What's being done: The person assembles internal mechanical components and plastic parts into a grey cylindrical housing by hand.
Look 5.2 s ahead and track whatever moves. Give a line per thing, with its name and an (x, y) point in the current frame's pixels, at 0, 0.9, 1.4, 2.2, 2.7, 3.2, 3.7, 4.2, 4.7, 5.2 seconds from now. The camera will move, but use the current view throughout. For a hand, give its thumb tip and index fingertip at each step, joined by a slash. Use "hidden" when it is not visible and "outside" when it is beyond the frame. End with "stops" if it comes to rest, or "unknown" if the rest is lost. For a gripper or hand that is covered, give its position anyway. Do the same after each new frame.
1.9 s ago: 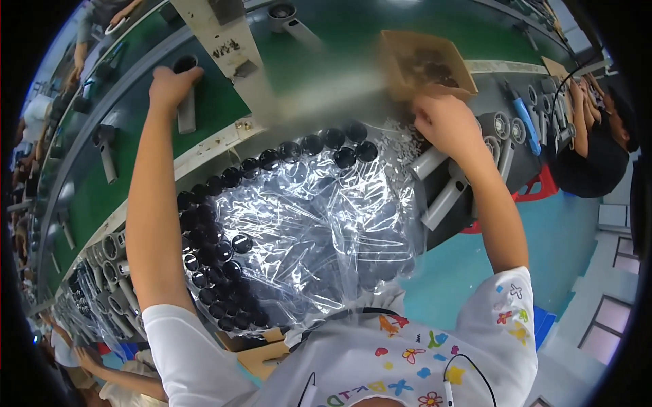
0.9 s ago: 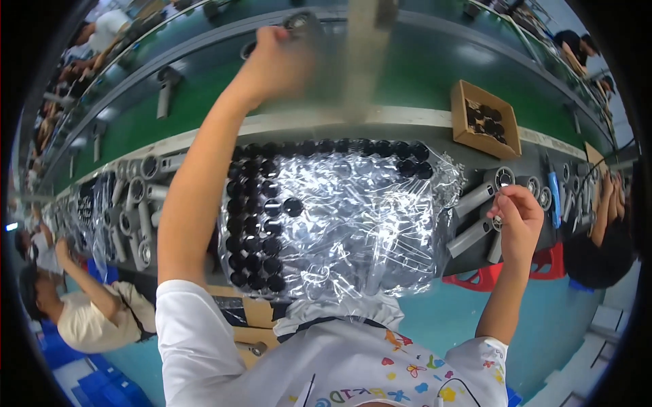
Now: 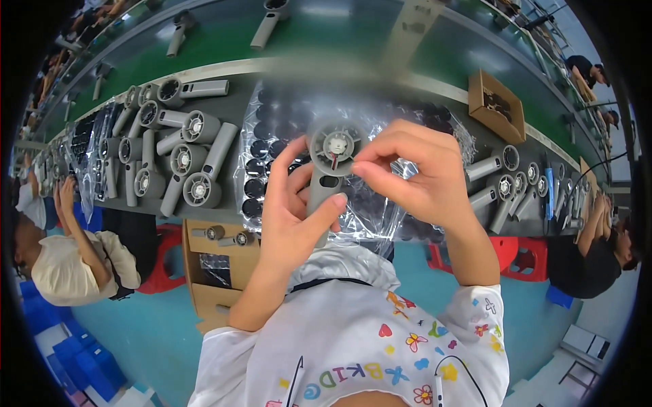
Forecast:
grey handheld fan housing: (329, 173) (332, 165) (345, 150) (344, 152) (371, 167) (364, 172) (356, 172) (350, 174) (345, 176) (344, 200)
round black cap: hidden hidden hidden hidden (399, 134) (385, 136) (368, 148) (365, 153) (359, 162) (385, 197)
tiny grey plastic clip: (351, 163) (329, 157) hidden hidden hidden hidden hidden hidden hidden hidden
left hand: (342, 197)/(305, 140) (332, 197)/(295, 142) (332, 176)/(306, 136) (316, 175)/(304, 139) (370, 175)/(343, 130) (374, 178)/(351, 134) (367, 178)/(347, 137) (363, 177)/(341, 135) (361, 174)/(336, 135) (377, 212)/(352, 165)
right hand: (367, 169)/(368, 161) (347, 183)/(333, 151) (436, 130)/(439, 125) (486, 122)/(469, 118) (410, 146)/(405, 119) (390, 150)/(386, 126) (382, 165)/(374, 147) (380, 171)/(371, 154) (385, 181)/(368, 167) (379, 206)/(376, 151)

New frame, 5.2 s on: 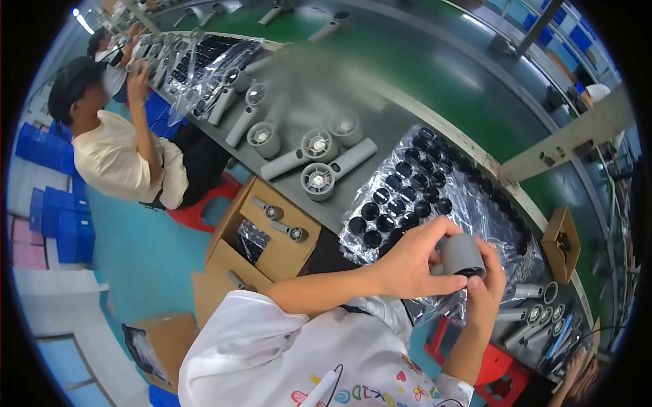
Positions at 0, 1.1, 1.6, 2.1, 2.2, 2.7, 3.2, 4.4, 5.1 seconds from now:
grey handheld fan housing: (451, 263) (434, 283) (434, 288) (436, 285) (435, 285) (418, 272) (423, 270) (438, 172) (424, 66)
round black cap: (470, 275) (451, 293) hidden hidden hidden hidden (440, 276) (452, 160) (429, 61)
left hand: (461, 283)/(460, 238) (458, 274)/(466, 236) (463, 284)/(472, 265) (464, 285)/(468, 265) (464, 288)/(467, 273) (459, 265)/(468, 250) (463, 251)/(467, 249) (465, 150)/(470, 153) (443, 53)/(424, 57)
right hand: (465, 279)/(477, 237) (447, 300)/(473, 241) (429, 309)/(456, 261) (427, 304)/(454, 257) (431, 305)/(453, 271) (433, 300)/(454, 246) (443, 278)/(453, 243) (530, 277)/(526, 266) (501, 317)/(496, 328)

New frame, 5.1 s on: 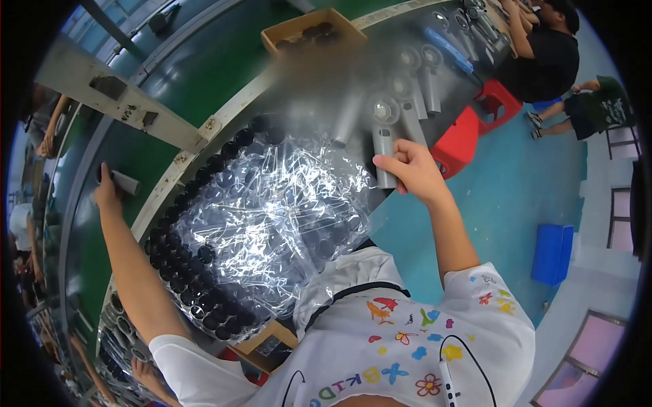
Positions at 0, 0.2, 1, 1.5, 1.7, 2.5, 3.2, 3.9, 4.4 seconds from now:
grey handheld fan housing: (117, 179) (108, 194) stops
grey handheld fan housing: (384, 137) (395, 134) (221, 294) (234, 276) (234, 275) (231, 281) (232, 283) (236, 275) (236, 274)
left hand: (104, 161)/(111, 175) (103, 181)/(95, 194) (191, 303)/(203, 262) (209, 281)/(217, 251) (208, 278)/(217, 248) (203, 283)/(215, 254) (202, 282)/(214, 253) (248, 277)/(212, 254) (251, 276)/(214, 256)
right hand: (378, 160)/(391, 167) (384, 162)/(393, 163) (322, 139)/(312, 136) (287, 136)/(286, 122) (290, 125)/(286, 111) (318, 106)/(314, 105) (339, 93)/(329, 82) (234, 269)/(224, 268) (239, 266)/(227, 265)

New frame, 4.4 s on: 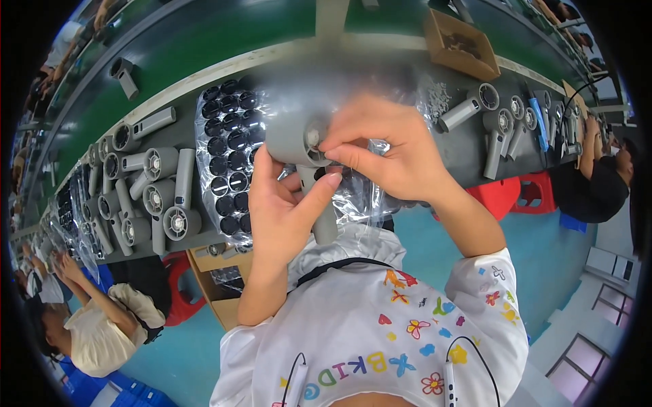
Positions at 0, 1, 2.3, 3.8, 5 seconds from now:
grey handheld fan housing: (310, 168) (310, 169) (312, 172) (311, 175) (327, 207)
round black cap: hidden hidden (381, 105) (317, 144) (332, 221)
left hand: (333, 177)/(303, 136) (327, 176)/(302, 137) (331, 168)/(302, 130) (335, 173)/(294, 126) (329, 231)/(301, 157)
right hand: (338, 156)/(331, 147) (367, 164)/(336, 132) (391, 109)/(374, 91) (346, 162)/(318, 142) (343, 242)/(334, 167)

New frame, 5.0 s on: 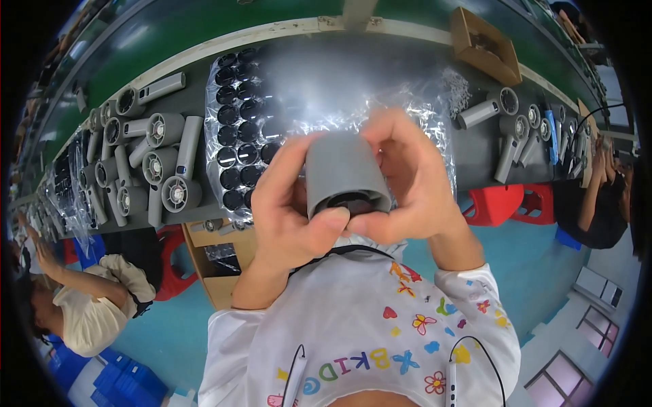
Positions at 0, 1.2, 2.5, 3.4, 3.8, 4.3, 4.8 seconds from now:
grey handheld fan housing: (344, 188) outside hidden hidden hidden hidden hidden
grey handheld fan housing: hidden hidden outside (289, 150) (287, 141) (296, 124) (292, 137)
round black cap: (348, 203) outside hidden hidden hidden hidden hidden
tiny grey plastic clip: hidden hidden (463, 83) (290, 135) (289, 123) hidden hidden
left hand: (346, 214)/(321, 132) outside outside (310, 176)/(283, 152) (310, 162)/(296, 149) (312, 141)/(308, 126) (295, 138)/(294, 120)
right hand: (356, 226)/(355, 147) (464, 89)/(465, 85) (469, 89)/(464, 81) (309, 139)/(301, 127) (325, 162)/(298, 133) (424, 62)/(428, 58) (490, 50)/(473, 45)

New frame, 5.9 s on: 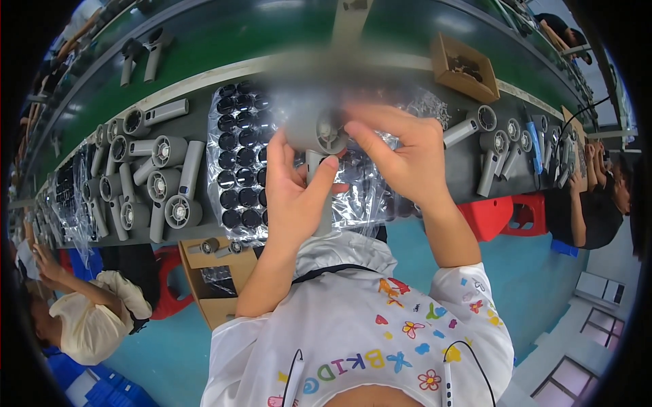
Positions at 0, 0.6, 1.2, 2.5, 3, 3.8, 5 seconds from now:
grey handheld fan housing: (318, 155) (314, 153) (298, 152) (309, 166) (303, 190) (295, 193) (311, 197)
round black cap: (341, 117) (337, 121) (312, 119) (319, 141) (311, 176) (296, 182) (322, 180)
left hand: (334, 156)/(298, 118) (329, 157)/(289, 118) (312, 149)/(280, 118) (315, 148)/(297, 130) (298, 169)/(284, 147) (285, 182)/(277, 154) (274, 155)/(299, 127)
right hand: (355, 129)/(354, 113) (349, 123)/(346, 109) (320, 141)/(314, 121) (343, 155)/(329, 131) (324, 167)/(327, 126) (301, 186)/(297, 146) (334, 188)/(315, 137)

